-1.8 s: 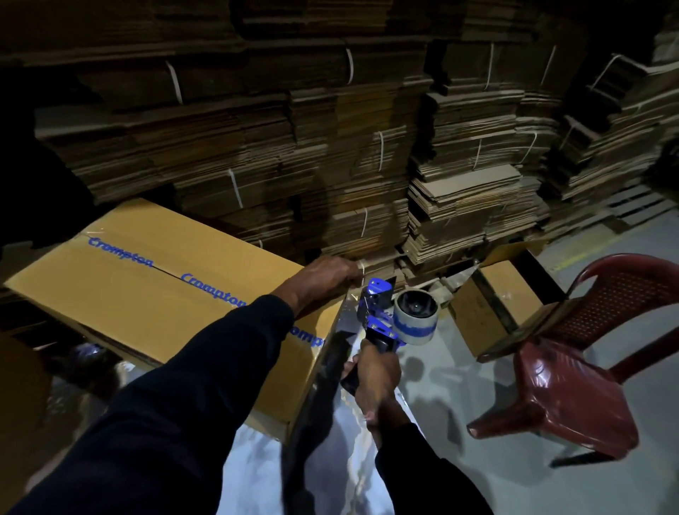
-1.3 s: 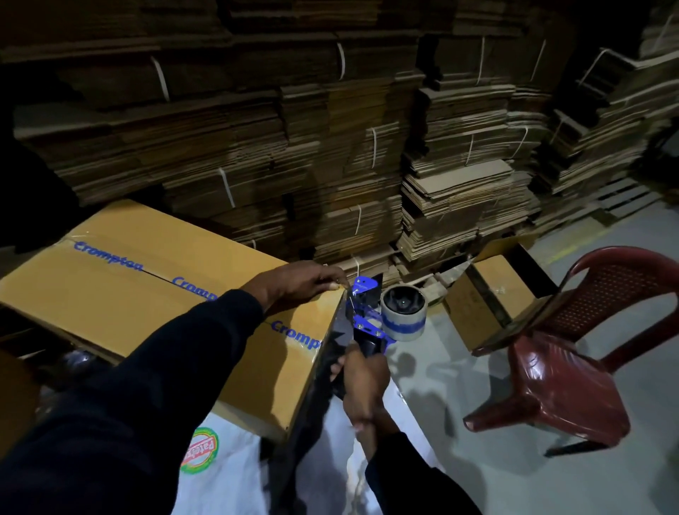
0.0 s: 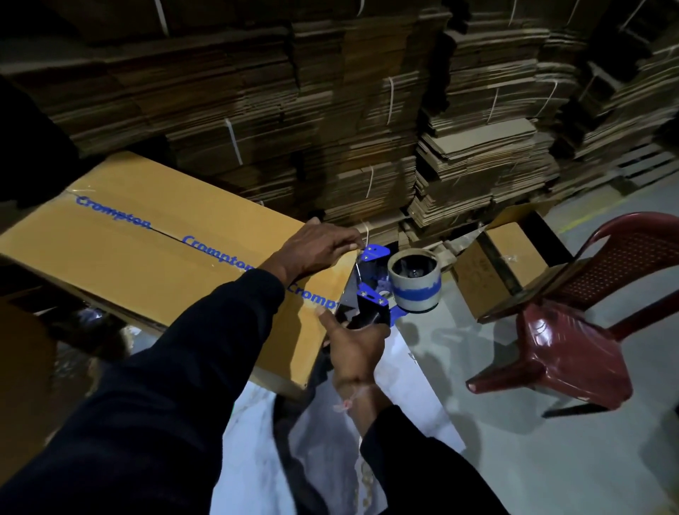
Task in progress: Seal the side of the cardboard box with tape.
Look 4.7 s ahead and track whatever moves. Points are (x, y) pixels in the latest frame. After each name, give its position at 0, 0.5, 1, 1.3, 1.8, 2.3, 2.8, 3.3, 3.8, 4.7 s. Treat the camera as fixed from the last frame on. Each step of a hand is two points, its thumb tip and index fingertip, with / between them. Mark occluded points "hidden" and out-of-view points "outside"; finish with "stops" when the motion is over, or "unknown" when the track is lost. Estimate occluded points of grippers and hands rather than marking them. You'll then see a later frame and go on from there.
long Crompton cardboard box: (178, 255) (168, 269) (169, 271) (168, 269) stops
blue tape dispenser with tape roll: (388, 287) (390, 274) (391, 281) (401, 279) (400, 276) (402, 263) (408, 257) (406, 259) (393, 263) (384, 263)
left hand: (357, 243)/(360, 244) (349, 240)/(353, 245) (349, 239)/(351, 245) (348, 239)/(351, 245) (350, 238)/(352, 248) (362, 248)/(358, 236) (364, 244)/(371, 225) (357, 239)/(354, 234) (345, 243)/(347, 239) (334, 242)/(338, 245)
right hand: (315, 304)/(357, 321) (327, 306)/(357, 314) (360, 310)/(363, 320) (366, 306)/(368, 311) (371, 294)/(371, 296) (375, 280)/(377, 282) (385, 271)/(388, 274) (377, 281)/(380, 281) (359, 279)/(359, 286) (329, 294)/(331, 294)

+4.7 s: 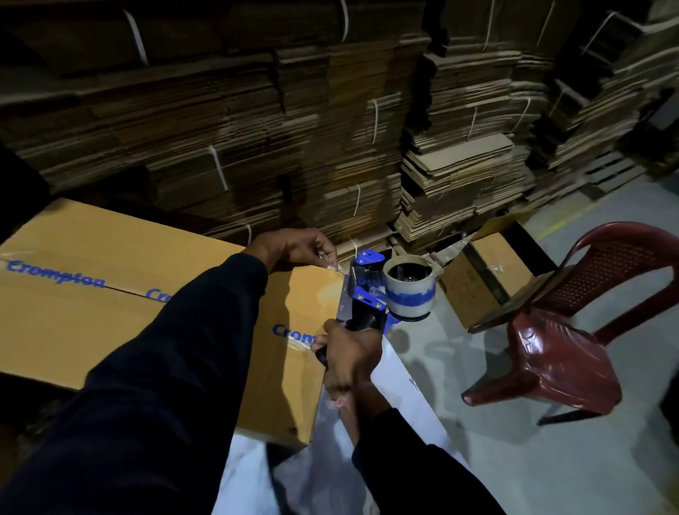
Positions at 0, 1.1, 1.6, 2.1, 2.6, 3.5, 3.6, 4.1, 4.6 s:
blue tape dispenser with tape roll: (384, 294) (385, 297) (381, 297) (379, 297) (380, 306) (388, 336) (388, 340) (388, 355) (378, 377)
left hand: (328, 271)/(333, 274) (327, 275)/(342, 263) (329, 284)/(335, 276) (337, 277)/(336, 277) (330, 275)/(332, 273) stops
right hand: (328, 330)/(331, 330) (327, 332)/(331, 333) (357, 315)/(348, 329) (348, 320)/(337, 332) (344, 328)/(337, 338) (345, 365)/(347, 373) (345, 368)/(343, 379) (346, 375)/(341, 393) (338, 407)/(336, 421)

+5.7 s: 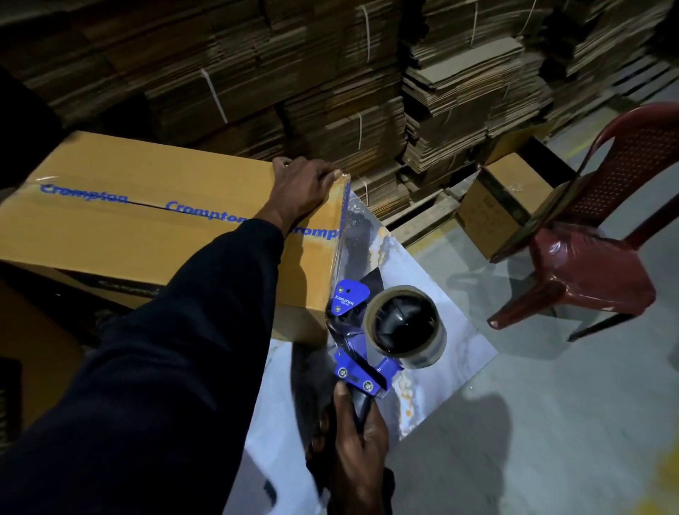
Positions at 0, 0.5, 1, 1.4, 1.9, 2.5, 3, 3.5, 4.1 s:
blue tape dispenser with tape roll: (377, 340) (373, 334) (369, 329) (376, 303) (388, 289) (378, 313) (368, 311) (364, 313) (363, 315)
left hand: (335, 169)/(336, 174) (334, 167)/(334, 173) (329, 155)/(330, 158) (325, 144)/(326, 146) (326, 145)/(328, 148) (326, 150)/(328, 150) (318, 157)/(300, 151) (304, 155)/(299, 131) (297, 298)/(319, 232)

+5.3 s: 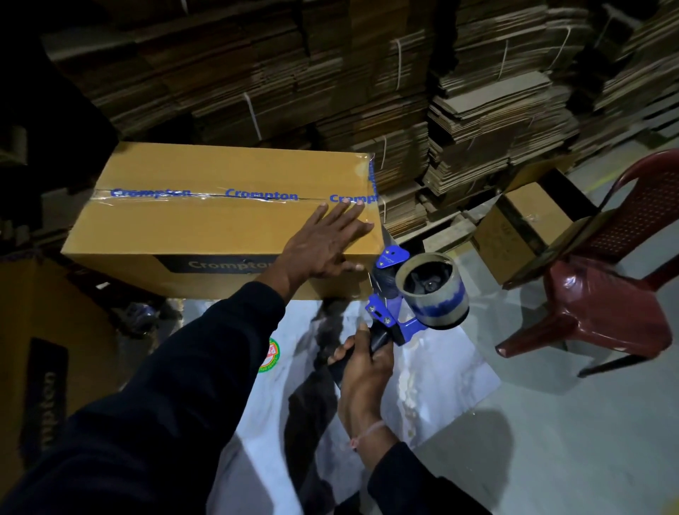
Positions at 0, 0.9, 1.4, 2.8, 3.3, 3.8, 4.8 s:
blue tape dispenser with tape roll: (406, 297) (399, 295) (393, 293) (401, 282) (384, 309) (418, 315) (440, 272)
left hand: (363, 267)/(367, 222) (341, 266)/(381, 218) (351, 258)/(382, 205) (346, 264)/(381, 207) (349, 262)/(381, 206) (390, 229)/(380, 200) (377, 254)/(377, 200)
right hand: (363, 329)/(363, 333) (353, 332)/(355, 321) (341, 319)/(337, 310) (381, 312)/(387, 308) (382, 344)/(388, 350) (390, 349)/(397, 356) (398, 304)/(407, 319)

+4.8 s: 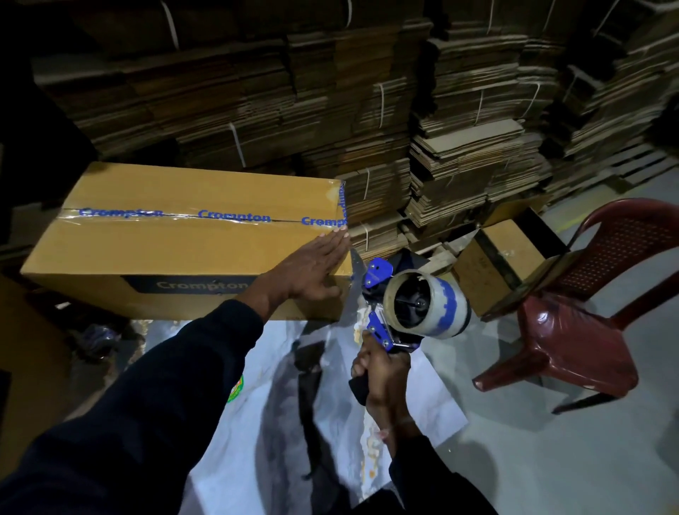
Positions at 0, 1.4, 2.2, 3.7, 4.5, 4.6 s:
long Crompton cardboard box: (196, 236) (199, 229) (216, 250) (271, 328) stops
blue tape dispenser with tape roll: (405, 308) (382, 198) (375, 194) (273, 179) (306, 181) (310, 180)
left hand: (345, 287)/(348, 234) (335, 185)/(333, 171) (312, 199)/(304, 210) (212, 282)/(167, 273) (204, 278)/(125, 305) (204, 277)/(124, 309)
right hand: (363, 337)/(371, 354) (337, 228)/(339, 237) (335, 235)/(338, 244) (267, 234)/(276, 240) (280, 229)/(292, 241) (280, 226)/(292, 238)

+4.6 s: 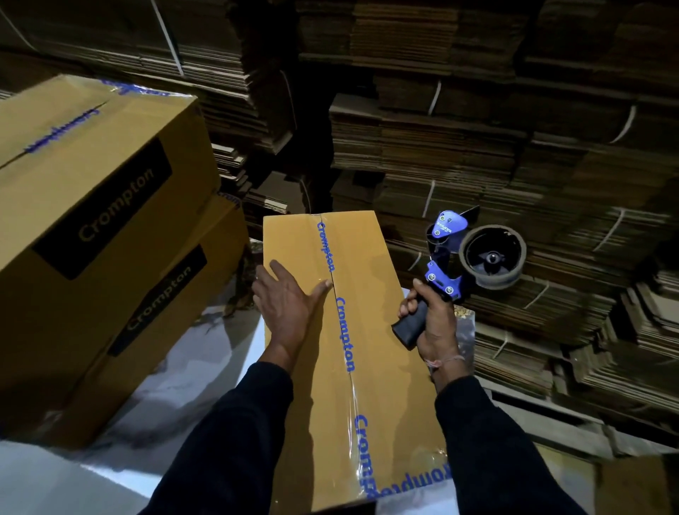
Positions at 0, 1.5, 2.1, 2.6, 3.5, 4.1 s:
long Crompton cardboard box: (348, 356) (351, 387) (382, 362) stops
blue tape dispenser with tape roll: (463, 262) (458, 256) (457, 225) (449, 224) (438, 223) (445, 224)
left hand: (331, 282)/(275, 267) (392, 331)/(365, 275) (389, 236)/(384, 230) (410, 221)/(414, 235) (398, 234)/(391, 229) (399, 232)/(392, 224)
right hand: (411, 283)/(412, 299) (425, 302)/(421, 306) (438, 272)/(438, 270) (423, 270)/(426, 267) (441, 266)/(438, 267) (441, 266)/(438, 265)

